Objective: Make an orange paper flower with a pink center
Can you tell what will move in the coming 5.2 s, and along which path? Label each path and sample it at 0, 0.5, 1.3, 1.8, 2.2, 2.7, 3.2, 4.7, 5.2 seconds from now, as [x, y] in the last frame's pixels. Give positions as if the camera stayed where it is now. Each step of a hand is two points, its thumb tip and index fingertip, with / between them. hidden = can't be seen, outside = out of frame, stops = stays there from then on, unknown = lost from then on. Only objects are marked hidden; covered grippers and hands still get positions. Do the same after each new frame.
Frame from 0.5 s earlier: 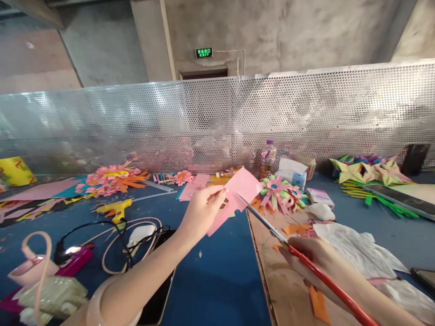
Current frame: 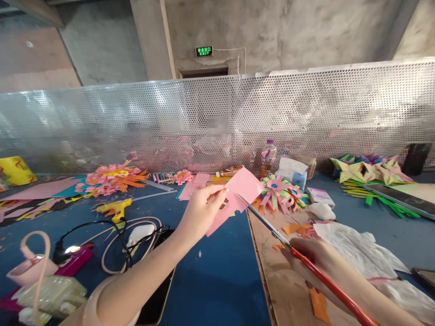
red-handled scissors: [292, 250] [293, 250] [295, 251] [296, 248] [295, 244] [285, 252] [286, 253] [317, 237] [336, 225]
pink paper sheet: [239, 192] [239, 193] [240, 192] [231, 185] [208, 166] [212, 176] [220, 185] [218, 204] [239, 221]
left hand: [228, 190]/[234, 189] [229, 192]/[235, 192] [228, 191]/[234, 193] [223, 188]/[222, 187] [212, 178]/[212, 176] [225, 187]/[225, 183] [232, 194]/[232, 193] [222, 207]/[223, 203] [261, 240]/[272, 228]
right hand: [283, 254]/[301, 268] [283, 254]/[306, 267] [287, 256]/[310, 269] [284, 249]/[306, 262] [280, 254]/[288, 258] [274, 251]/[290, 272] [276, 252]/[294, 272] [295, 229]/[305, 253] [315, 216]/[319, 236]

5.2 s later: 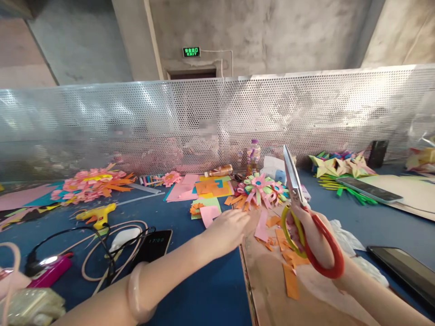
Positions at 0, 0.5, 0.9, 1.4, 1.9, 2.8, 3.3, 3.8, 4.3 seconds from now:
red-handled scissors: [304, 216] [294, 210] [285, 211] [269, 223] [275, 220] stops
pink paper strip: [263, 225] [265, 214] [260, 215] [247, 232] [249, 226] [255, 231] [251, 227] [249, 228] [223, 172]
orange paper flower: [196, 209] [196, 209] [196, 209] [196, 209] [223, 200] [239, 218] [231, 212] [224, 220] [215, 231]
left hand: [243, 235]/[254, 223] [260, 229]/[265, 233] [248, 210]/[253, 211] [200, 201]/[198, 199] [218, 195]/[215, 198] [235, 212]/[229, 214] [224, 204]/[221, 204] [241, 223]/[238, 224] [207, 181]/[206, 184]
right hand: [288, 209]/[292, 227] [277, 213]/[288, 223] [272, 220]/[276, 219] [260, 235]/[265, 235] [259, 232]/[267, 229] [262, 234]/[268, 230] [262, 235]/[269, 233] [262, 233]/[267, 233] [261, 230]/[274, 235]

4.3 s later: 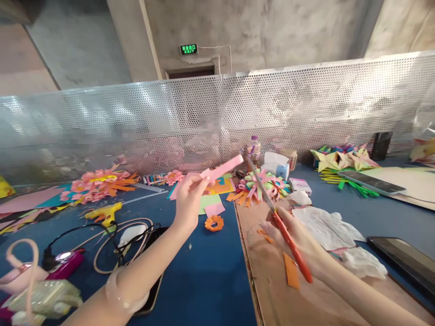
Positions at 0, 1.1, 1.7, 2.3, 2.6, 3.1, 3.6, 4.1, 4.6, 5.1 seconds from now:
red-handled scissors: [275, 215] [268, 231] [277, 219] [271, 230] [271, 231] [271, 232] [271, 234] [272, 233] [277, 229] [272, 234]
pink paper strip: [223, 168] [245, 178] [268, 240] stops
small pink paper piece: hidden hidden [229, 189] [237, 191] [237, 192] [238, 193] [236, 193] [235, 194] [230, 189] [239, 196]
left hand: [208, 178]/[207, 181] [230, 195]/[228, 201] [230, 192]/[229, 194] [237, 194]/[237, 196] [238, 196]/[237, 197] [238, 196]/[236, 198] [237, 198]/[235, 200] [235, 197]/[234, 199] [232, 191]/[231, 194] [238, 197]/[236, 201]
right hand: [261, 222]/[274, 228] [257, 232]/[271, 247] [262, 222]/[273, 237] [257, 229]/[269, 245] [259, 231]/[268, 246] [258, 233]/[271, 248] [258, 236]/[276, 249] [259, 233]/[273, 249] [262, 232]/[265, 237] [260, 233]/[268, 247]

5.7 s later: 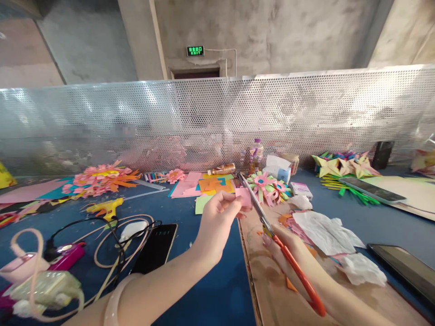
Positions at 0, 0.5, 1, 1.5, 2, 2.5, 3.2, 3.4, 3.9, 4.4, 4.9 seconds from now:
red-handled scissors: [274, 236] [274, 236] [282, 225] [280, 229] [277, 229] [278, 231] [279, 231] [279, 230] [282, 217] [322, 263] [329, 288]
small pink paper piece: [243, 197] [241, 195] [241, 185] [250, 185] [246, 192] [245, 196] [244, 198] [242, 200] [242, 208] [251, 221] [263, 223]
left hand: [243, 198]/[242, 203] [240, 196]/[241, 202] [244, 185]/[243, 189] [252, 185]/[249, 187] [248, 193]/[245, 195] [246, 194]/[245, 200] [245, 197]/[244, 201] [244, 199]/[242, 203] [245, 208]/[242, 210] [249, 221]/[252, 221] [266, 222]/[265, 223]
right hand: [262, 235]/[273, 250] [262, 236]/[273, 251] [267, 231]/[273, 236] [266, 227]/[273, 244] [266, 227]/[276, 245] [266, 229]/[279, 247] [268, 231]/[280, 247] [270, 231]/[285, 248] [271, 225]/[286, 238] [300, 261]/[326, 295] [302, 280]/[330, 319]

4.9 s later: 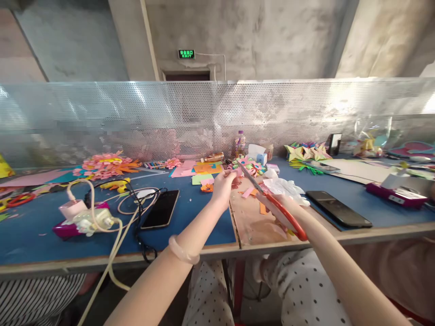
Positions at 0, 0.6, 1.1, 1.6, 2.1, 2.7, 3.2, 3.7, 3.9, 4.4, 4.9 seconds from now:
red-handled scissors: [268, 197] [269, 193] [273, 195] [273, 197] [274, 197] [276, 200] [276, 200] [269, 199] stops
right hand: [255, 195]/[268, 213] [257, 192]/[267, 207] [258, 194]/[270, 207] [259, 195]/[271, 208] [260, 198]/[272, 209] [261, 199]/[275, 212] [262, 198]/[279, 211] [257, 198]/[270, 208] [258, 198]/[272, 208] stops

